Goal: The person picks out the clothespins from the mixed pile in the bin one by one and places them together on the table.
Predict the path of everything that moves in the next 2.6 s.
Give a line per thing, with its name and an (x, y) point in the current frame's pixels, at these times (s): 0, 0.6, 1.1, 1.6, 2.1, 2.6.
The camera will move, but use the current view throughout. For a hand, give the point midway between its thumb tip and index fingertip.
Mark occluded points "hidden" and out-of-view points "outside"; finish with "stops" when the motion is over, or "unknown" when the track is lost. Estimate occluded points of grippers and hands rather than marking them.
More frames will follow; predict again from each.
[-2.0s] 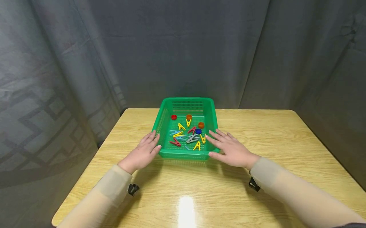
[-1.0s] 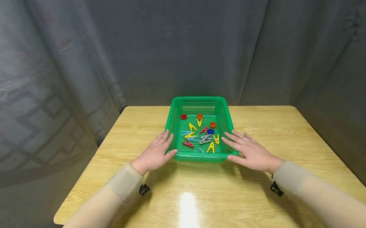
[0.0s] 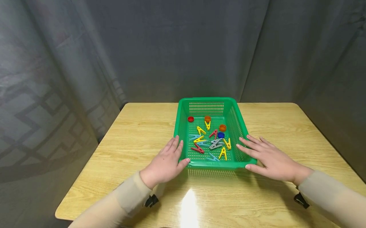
right hand: (245, 157) (244, 158) (245, 159) (246, 160) (244, 156) (229, 130)

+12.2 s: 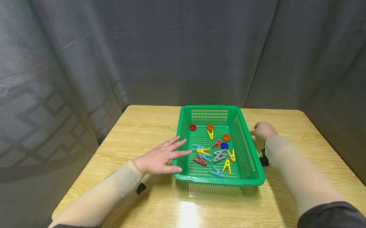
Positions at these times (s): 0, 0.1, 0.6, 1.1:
right hand: (257, 130) (258, 129) (264, 125) (262, 117)

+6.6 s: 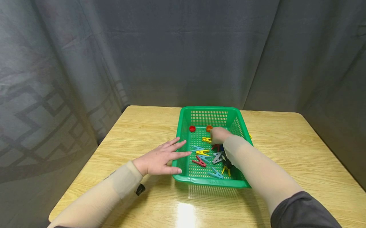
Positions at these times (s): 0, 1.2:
yellow clothespin: (207, 139) (206, 130)
right hand: (215, 145) (213, 134)

